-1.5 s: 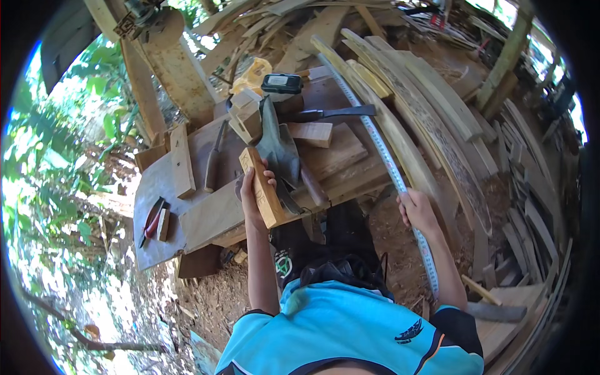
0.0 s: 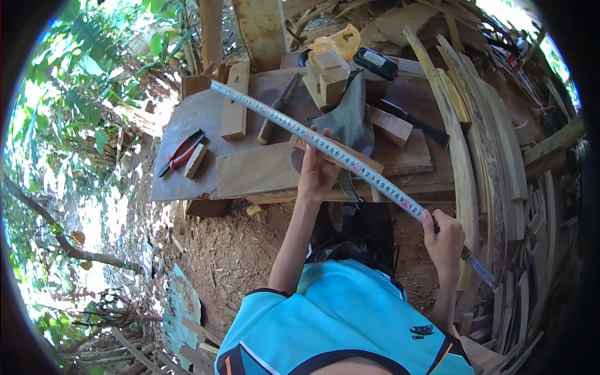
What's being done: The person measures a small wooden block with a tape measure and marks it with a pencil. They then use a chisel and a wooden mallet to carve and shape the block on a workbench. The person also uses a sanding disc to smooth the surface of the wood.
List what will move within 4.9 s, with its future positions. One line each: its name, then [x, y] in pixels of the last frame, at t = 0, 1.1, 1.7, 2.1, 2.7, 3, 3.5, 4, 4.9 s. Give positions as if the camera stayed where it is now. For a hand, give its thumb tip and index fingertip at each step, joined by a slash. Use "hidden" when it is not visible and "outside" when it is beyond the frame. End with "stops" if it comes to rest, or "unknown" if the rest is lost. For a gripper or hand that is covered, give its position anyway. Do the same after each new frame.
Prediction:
left hand: [303, 144]/[317, 129] [274, 152]/[307, 132] stops
right hand: [425, 212]/[436, 228] [432, 183]/[450, 190] [398, 184]/[385, 159] [410, 182]/[386, 162] [411, 184]/[387, 164] stops

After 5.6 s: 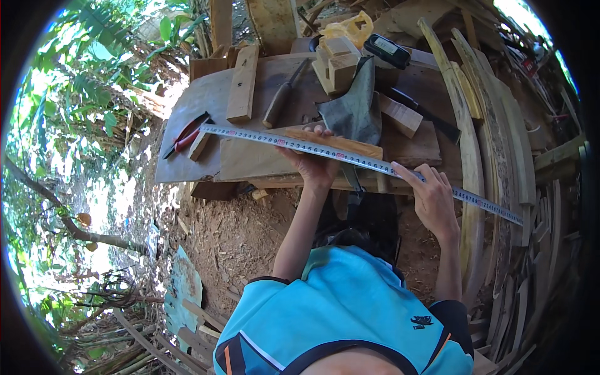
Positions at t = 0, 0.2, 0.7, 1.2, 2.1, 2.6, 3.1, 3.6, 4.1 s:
small wooden block with handwriting: [332, 143] [333, 145] [333, 148] [333, 148] [333, 150] [333, 149] [326, 149] [320, 148] [320, 152]
metal measuring tape strip: [366, 162] [365, 161] [363, 163] [362, 164] [363, 166] [365, 168] [378, 126] [364, 165] [367, 167]
left hand: [272, 149]/[308, 133] [272, 151]/[312, 135] [272, 151]/[309, 137] [270, 152]/[308, 137] [271, 152]/[308, 137] [269, 151]/[308, 138] [293, 132]/[318, 120] [333, 181]/[339, 136] [342, 181]/[338, 140]
right hand: [419, 184]/[397, 163] [419, 185]/[396, 163] [419, 188]/[396, 165] [417, 187]/[395, 166] [412, 188]/[393, 168] [409, 188]/[394, 169] [443, 175]/[437, 147] [441, 183]/[432, 161] [446, 184]/[439, 160]

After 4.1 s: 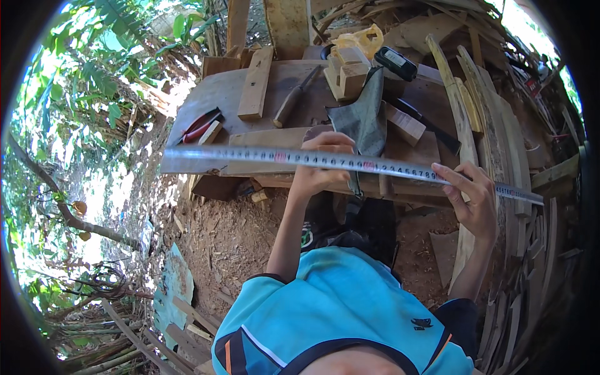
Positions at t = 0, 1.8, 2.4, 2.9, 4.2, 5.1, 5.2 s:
small wooden block with handwriting: [330, 150] [313, 160] [313, 163] [346, 128] [309, 162] [317, 163] [317, 163]
metal measuring tape strip: [373, 167] [352, 184] [349, 149] [362, 108] [325, 177] stops
left hand: [349, 177]/[346, 141] [287, 157]/[318, 155] [296, 154]/[298, 137] [348, 146]/[337, 117] [333, 203]/[322, 149] [339, 202]/[328, 153] [339, 203]/[328, 153]
right hand: [446, 186]/[439, 163] [421, 190]/[412, 173] [415, 179]/[409, 159] [405, 146]/[400, 126] [390, 181]/[376, 163] unknown

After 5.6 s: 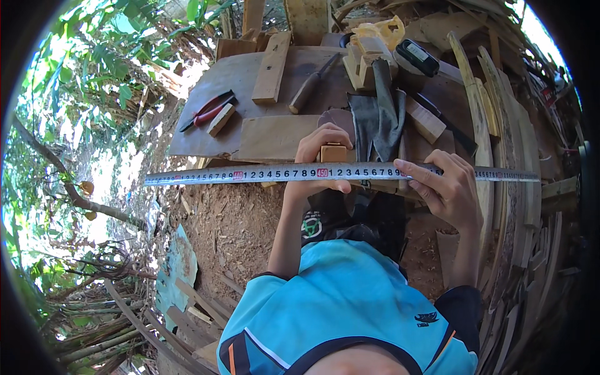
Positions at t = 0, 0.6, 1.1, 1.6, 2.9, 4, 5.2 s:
small wooden block with handwriting: [334, 154] [330, 155] [326, 131] [320, 157] [319, 166] [305, 165] [298, 113]
metal measuring tape strip: [345, 172] [343, 173] [351, 143] [332, 172] [332, 181] [426, 92] [472, 155]
left hand: [353, 197]/[345, 144] [346, 203]/[343, 143] [350, 169]/[329, 126] [343, 190]/[330, 144] [340, 202]/[331, 157] [329, 188]/[319, 148] [310, 127]/[304, 116]
right hand: [412, 183]/[400, 162] [409, 182]/[396, 162] [420, 172]/[411, 148] [398, 184]/[385, 163] [396, 187]/[384, 168] [463, 144]/[464, 113] [363, 138]/[356, 120]

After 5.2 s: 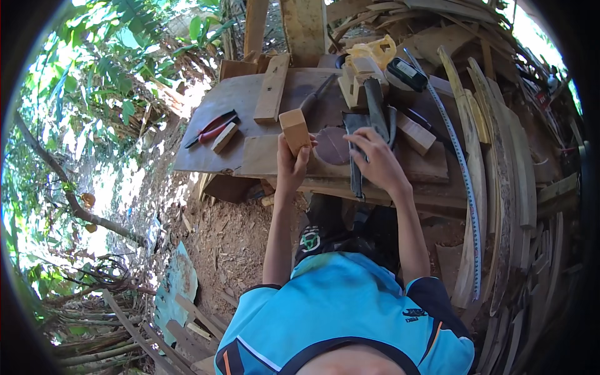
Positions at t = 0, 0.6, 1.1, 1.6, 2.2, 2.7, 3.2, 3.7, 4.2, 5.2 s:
small wooden block with handwriting: [295, 131] [293, 127] [291, 126] [298, 133] [303, 136] [322, 158] stops
wooden-handled chisel: [317, 94] [317, 94] [317, 94] [317, 94] [317, 94] [317, 94] [317, 94] [290, 99] [266, 129] [266, 123]
grey-green cloth sheet: [370, 124] [371, 132] [372, 129] [376, 125] [378, 127] [380, 130] [374, 146] stops
round maroon sanding disc: [333, 145] [333, 145] [333, 145] [347, 141] [349, 137] [353, 130] stops
left hand: [306, 144]/[301, 134] [304, 148]/[303, 138] [314, 151]/[301, 139] [285, 139]/[306, 141] [313, 165]/[307, 134] [299, 174]/[312, 149] [301, 130]/[290, 118] [282, 98]/[274, 95] [183, 138]/[204, 97] [224, 108]/[248, 104]
right hand: [356, 153]/[350, 137] [353, 177]/[346, 156] [354, 178]/[350, 153] [352, 173]/[365, 150] [358, 158]/[375, 147] [370, 152]/[377, 141] [409, 143]/[418, 125] [411, 147]/[425, 131] [410, 148]/[426, 132] unknown

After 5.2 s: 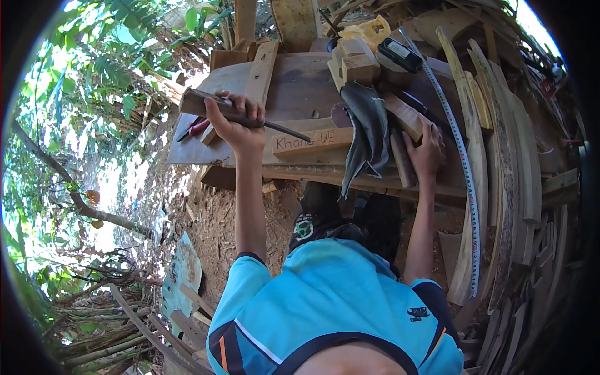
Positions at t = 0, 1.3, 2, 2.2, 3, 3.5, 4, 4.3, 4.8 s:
wooden-handled chisel: [239, 114] [278, 82] [313, 72] [310, 70] [321, 72] [285, 80] [245, 127] [242, 134] [241, 135]
left hand: [200, 102]/[226, 95] [243, 56]/[287, 65] [299, 30]/[326, 54] [297, 31]/[323, 53] [314, 33]/[335, 57] [274, 44]/[284, 52] [201, 118]/[222, 112] [195, 132]/[216, 122] [195, 133]/[216, 123]

